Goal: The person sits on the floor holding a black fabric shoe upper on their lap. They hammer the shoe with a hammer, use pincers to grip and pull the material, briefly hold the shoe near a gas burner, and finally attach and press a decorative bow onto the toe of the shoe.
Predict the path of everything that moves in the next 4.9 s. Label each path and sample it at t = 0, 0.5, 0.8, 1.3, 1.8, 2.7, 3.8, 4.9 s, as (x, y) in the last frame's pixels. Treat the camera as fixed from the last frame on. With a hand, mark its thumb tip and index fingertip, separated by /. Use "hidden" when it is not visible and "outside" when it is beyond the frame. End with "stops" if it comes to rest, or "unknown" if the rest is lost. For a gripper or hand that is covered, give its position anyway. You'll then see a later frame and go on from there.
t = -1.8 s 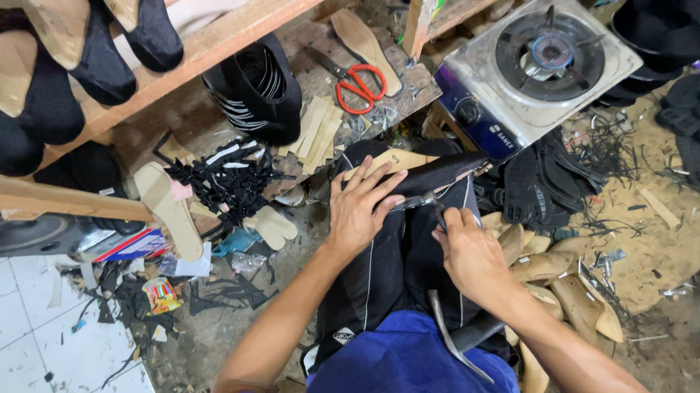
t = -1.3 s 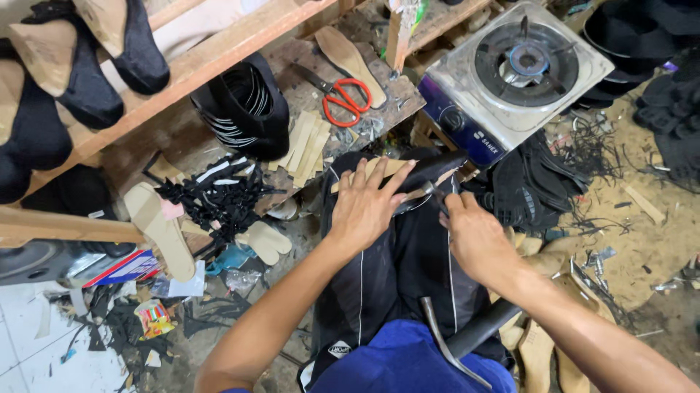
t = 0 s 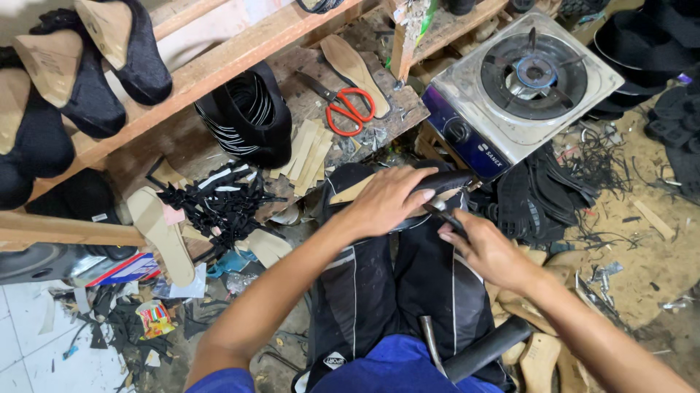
black shoe upper on wooden last: (421, 186) (422, 190) (407, 203) (406, 199) (409, 197) (402, 194) (440, 159) (397, 184)
metal pincers: (451, 221) (377, 338) (377, 338) (377, 338) (377, 338) (377, 338) (381, 334) (421, 228)
black-handled hammer: (468, 358) (465, 357) (503, 362) (477, 217) (450, 226) (426, 233) (467, 358) (467, 358)
left hand: (430, 195)/(433, 169) (431, 198)/(429, 172) (396, 230)/(406, 180) (398, 218)/(407, 185) (404, 221)/(400, 185) (365, 212)/(354, 185) (428, 190)/(447, 133) (382, 206)/(387, 180)
right hand: (448, 234)/(448, 221) (476, 373)/(455, 349) (527, 373)/(498, 337) (454, 226)/(452, 226) (431, 231)/(436, 223) (404, 233)/(406, 228) (410, 333)/(415, 323) (409, 241)/(411, 232)

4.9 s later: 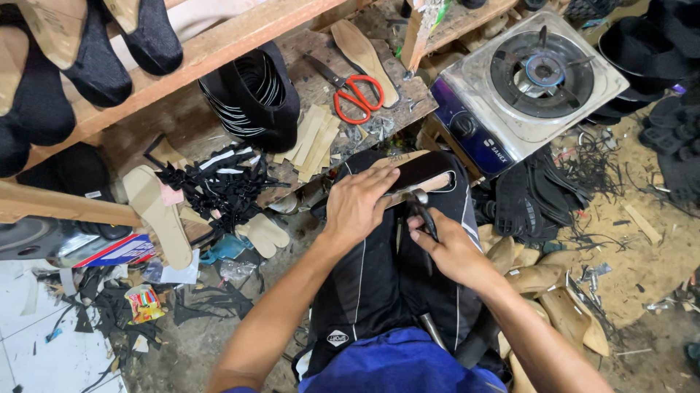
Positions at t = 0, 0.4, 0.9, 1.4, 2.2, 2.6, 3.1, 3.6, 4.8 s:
black shoe upper on wooden last: (407, 175) (407, 176) (417, 180) (423, 177) (419, 176) (415, 184) stops
metal pincers: (425, 221) (421, 213) (428, 220) (427, 211) (444, 214) (411, 248) (398, 227) (389, 231) (398, 230)
left hand: (390, 196)/(396, 170) (389, 197)/(395, 172) (399, 205)/(409, 169) (423, 182)/(420, 154) (410, 203)/(416, 152) (383, 225)/(391, 184) (378, 221)/(386, 176) (367, 216)/(382, 179) (377, 210)/(386, 178)
right hand: (415, 232)/(417, 224) (411, 225)/(427, 222) (419, 230)/(434, 223) (423, 226)/(438, 217) (433, 222)/(443, 229) (403, 242)/(394, 240) (391, 243)/(401, 240) (396, 242)/(401, 231) (396, 242)/(408, 236)

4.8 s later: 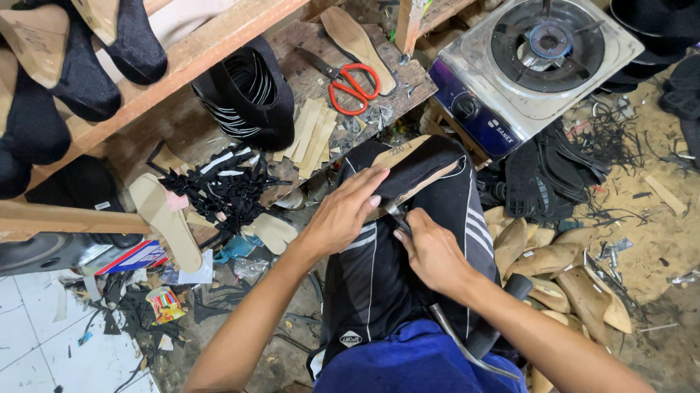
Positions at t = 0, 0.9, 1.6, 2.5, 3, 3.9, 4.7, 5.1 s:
black shoe upper on wooden last: (411, 172) (408, 172) (415, 171) (416, 164) (402, 178) (417, 191) (421, 189) (423, 192)
metal pincers: (400, 222) (390, 222) (407, 216) (400, 309) (420, 310) stops
black-handled hammer: (479, 341) (479, 341) (479, 341) (479, 341) (494, 343) (494, 191) (454, 225) (452, 234)
left hand: (377, 202)/(384, 169) (375, 199)/(381, 168) (387, 197)/(388, 162) (406, 182)/(394, 152) (376, 223)/(371, 168) (394, 225)/(391, 179) stops
right hand: (399, 233)/(412, 226) (407, 234)/(406, 222) (412, 230)/(422, 224) (412, 326)/(403, 297) (523, 359)/(488, 329) (493, 216)/(495, 203) (448, 240)/(452, 232) (436, 243)/(443, 240)

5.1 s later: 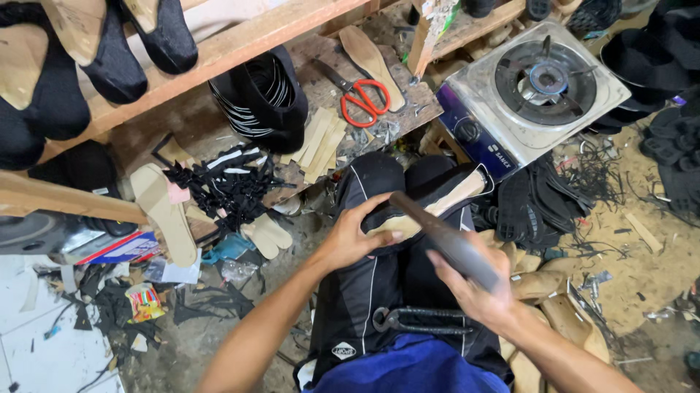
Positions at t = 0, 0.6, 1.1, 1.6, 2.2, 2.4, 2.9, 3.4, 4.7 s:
black shoe upper on wooden last: (427, 207) (426, 202) (422, 208) (422, 205) (423, 190) (420, 181) (421, 185) (449, 256) (432, 277)
black-handled hammer: (454, 249) (433, 262) (504, 234) (482, 244) (451, 268) (487, 264) (427, 269) (495, 308) (495, 308)
left hand: (399, 238)/(395, 191) (396, 240)/(394, 192) (399, 238)/(394, 195) (396, 239)/(392, 197) (383, 229)/(383, 184) (381, 214)/(386, 173) (377, 222)/(387, 177) (387, 237)/(406, 220) (401, 163)/(431, 183)
right hand: (436, 258)/(443, 255) (425, 264)/(434, 248) (473, 235)/(478, 234) (450, 248)/(461, 238) (430, 273)/(439, 269) (445, 257)/(443, 261) (415, 285)/(426, 275) (488, 287)/(488, 246) (463, 279)/(411, 283)

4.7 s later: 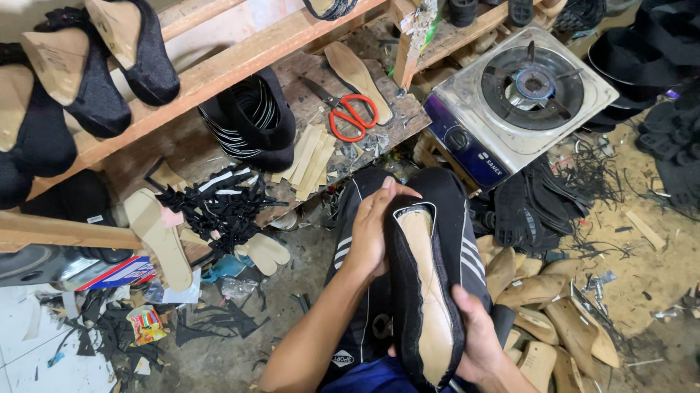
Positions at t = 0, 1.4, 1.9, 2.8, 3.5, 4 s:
black shoe upper on wooden last: (424, 293) (579, 54) (570, 56) (400, 251) (401, 259) (404, 263)
metal pincers: (384, 326) (384, 326) (384, 326) (384, 326) (417, 327) (445, 310)
left hand: (387, 180)/(419, 198) (406, 224)/(419, 214) (400, 224)/(414, 213) (391, 219)/(363, 161) (403, 245)/(403, 198) (398, 198)/(414, 221)
right hand: (456, 292)/(405, 297) (550, 91)/(622, 28) (547, 96)/(611, 24) (441, 262)/(417, 269) (408, 348)/(412, 332) (441, 326)/(437, 320)

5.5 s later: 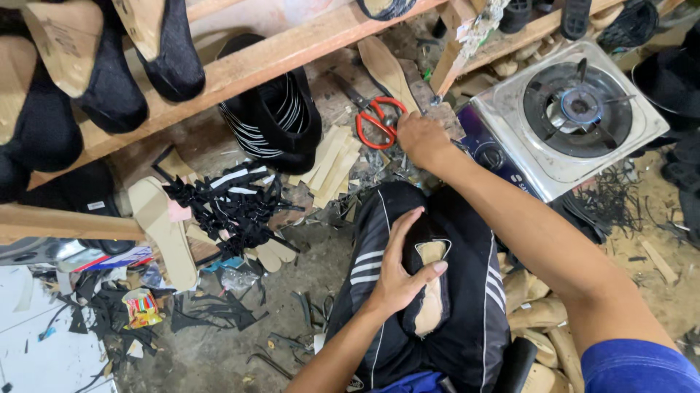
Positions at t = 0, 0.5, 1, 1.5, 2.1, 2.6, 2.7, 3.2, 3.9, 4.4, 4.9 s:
black shoe upper on wooden last: (427, 282) (435, 289) (451, 310) (437, 292) (436, 288) (435, 285) (435, 285) (440, 291) (438, 287) (437, 289) (439, 293)
metal pincers: hidden (531, 265) (526, 364) (481, 318) (483, 285) (479, 264) (479, 263) (482, 272) (481, 259) (474, 259) (481, 266)
left hand: (444, 266)/(419, 211) (434, 271)/(435, 218) (470, 245)/(477, 266) (448, 220)/(456, 248) (450, 212)/(453, 238) (448, 206)/(448, 231) (450, 206)/(448, 230) (455, 211)/(450, 235) (448, 207)/(444, 230) (451, 209)/(448, 230) (454, 213)/(450, 237)
right hand: (410, 134)/(409, 121) (508, 264)/(517, 264) (506, 361)/(488, 348) (462, 318)/(464, 327) (481, 310)/(482, 293) (514, 285)/(509, 273) (512, 285)/(510, 275) (519, 298)/(516, 290) (521, 283)/(512, 270) (515, 297)/(501, 274) (522, 303)/(509, 280)

